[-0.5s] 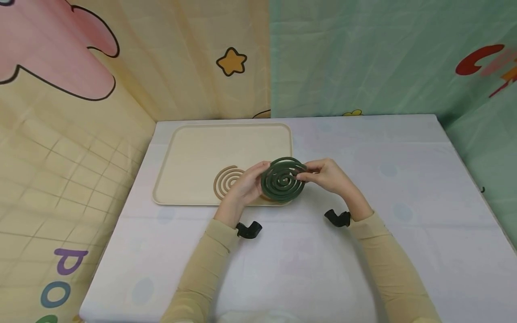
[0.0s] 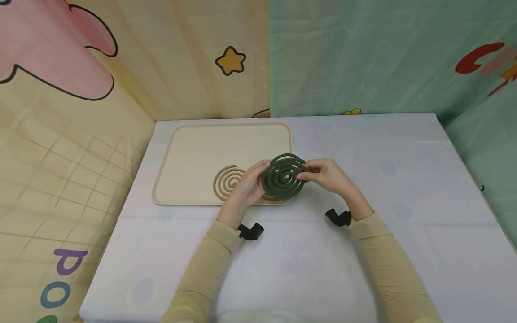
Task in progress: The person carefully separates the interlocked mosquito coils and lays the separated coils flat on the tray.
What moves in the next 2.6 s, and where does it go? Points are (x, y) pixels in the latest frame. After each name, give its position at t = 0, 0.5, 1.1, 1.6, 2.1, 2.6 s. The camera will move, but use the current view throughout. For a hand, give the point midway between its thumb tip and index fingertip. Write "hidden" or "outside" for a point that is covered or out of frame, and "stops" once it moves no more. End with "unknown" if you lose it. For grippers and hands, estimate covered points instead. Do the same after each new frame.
green spiral mosquito coil: (281, 179) (280, 171) (274, 164) (261, 164) (242, 154) (231, 141)
green spiral mosquito coil: (285, 175) (287, 169) (298, 150) (294, 147) (291, 141) (283, 139)
left hand: (270, 164) (266, 162) (256, 157) (240, 158) (222, 144) (212, 132)
right hand: (299, 179) (297, 173) (303, 156) (299, 149) (297, 142) (288, 139)

